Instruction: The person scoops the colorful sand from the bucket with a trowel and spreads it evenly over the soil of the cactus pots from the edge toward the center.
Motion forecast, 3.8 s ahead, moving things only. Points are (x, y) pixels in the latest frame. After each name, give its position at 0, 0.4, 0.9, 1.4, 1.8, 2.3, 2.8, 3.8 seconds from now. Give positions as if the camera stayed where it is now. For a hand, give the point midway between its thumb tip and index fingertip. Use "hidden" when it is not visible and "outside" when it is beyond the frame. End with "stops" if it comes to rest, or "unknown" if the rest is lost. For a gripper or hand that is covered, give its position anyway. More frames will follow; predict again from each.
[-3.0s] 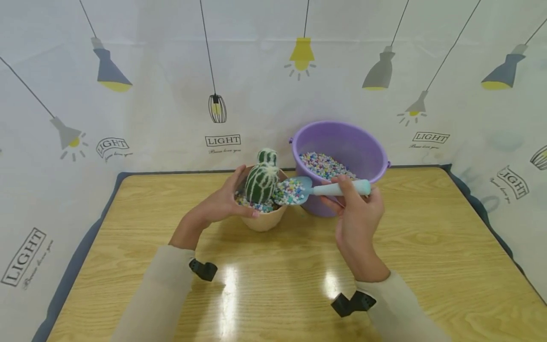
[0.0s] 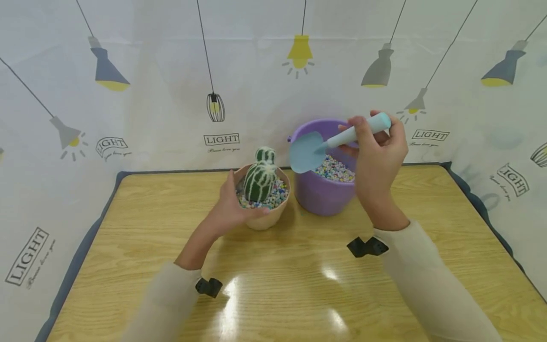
light blue trowel: (332, 143) (341, 132) (358, 119) (350, 124) (347, 129) (346, 131) (343, 133) (338, 145)
right hand: (360, 118) (372, 107) (383, 95) (361, 98) (356, 108) (351, 111) (348, 113) (336, 124)

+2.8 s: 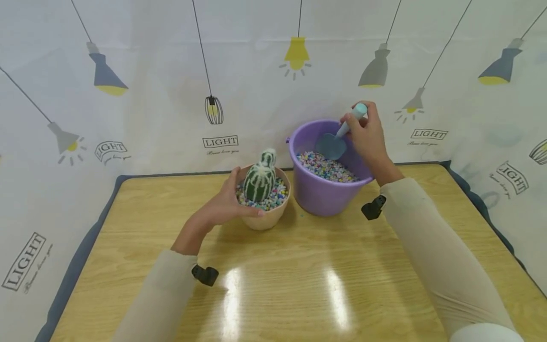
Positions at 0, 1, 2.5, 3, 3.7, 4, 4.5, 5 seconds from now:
light blue trowel: (341, 133) (336, 145) (339, 151) (341, 145) (346, 138) (351, 137) (362, 145) (360, 167)
right hand: (346, 114) (334, 125) (345, 124) (355, 119) (368, 115) (373, 115) (389, 122) (396, 146)

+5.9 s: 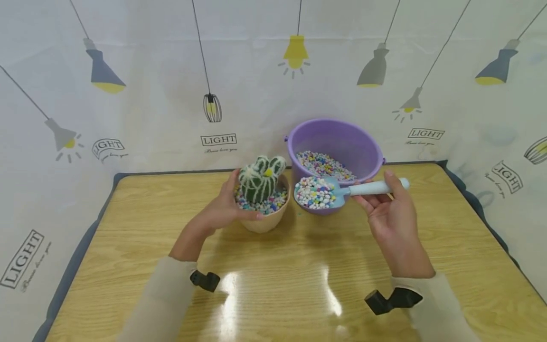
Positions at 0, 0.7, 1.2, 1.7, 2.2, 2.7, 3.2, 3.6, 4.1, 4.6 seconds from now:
light blue trowel: (349, 191) (337, 197) (332, 198) (328, 198) (326, 196) (324, 194) (324, 192) (323, 193) (322, 193) (319, 192)
right hand: (382, 173) (369, 177) (362, 182) (357, 182) (355, 180) (352, 176) (351, 176) (350, 177) (349, 178) (342, 178)

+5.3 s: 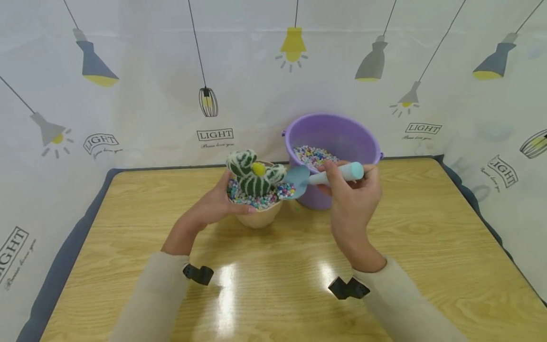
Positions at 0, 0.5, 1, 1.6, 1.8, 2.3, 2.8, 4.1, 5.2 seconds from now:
light blue trowel: (315, 180) (310, 174) (308, 172) (311, 168) (314, 166) (312, 166) (326, 152) (360, 126) (344, 135)
right hand: (333, 164) (325, 165) (318, 165) (326, 156) (334, 150) (334, 152) (349, 135) (386, 104) (352, 116)

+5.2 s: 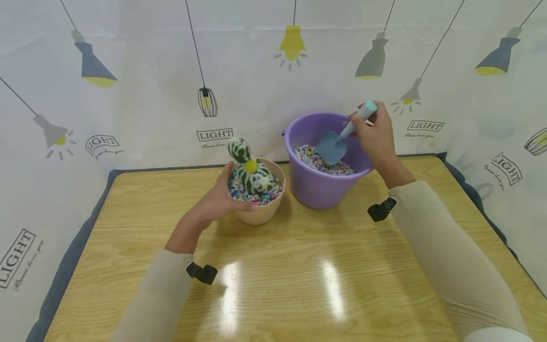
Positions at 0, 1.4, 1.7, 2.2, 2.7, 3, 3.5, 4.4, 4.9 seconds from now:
light blue trowel: (344, 134) (337, 145) (340, 147) (342, 149) (340, 151) (340, 147) (341, 142) (348, 128) (345, 142)
right hand: (352, 115) (338, 125) (340, 126) (344, 124) (347, 122) (351, 119) (354, 118) (373, 109) (374, 121)

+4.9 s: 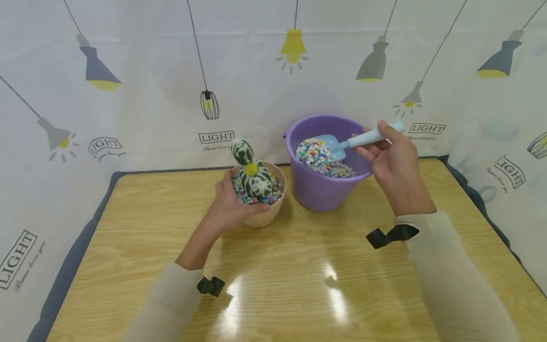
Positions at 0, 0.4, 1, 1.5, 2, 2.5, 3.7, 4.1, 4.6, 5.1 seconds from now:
light blue trowel: (346, 144) (338, 161) (329, 176) (322, 185) (316, 185) (315, 180) (309, 176) (308, 171) (306, 167) (332, 149)
right hand: (376, 123) (367, 140) (358, 157) (351, 168) (342, 167) (338, 162) (325, 157) (321, 153) (318, 150) (354, 126)

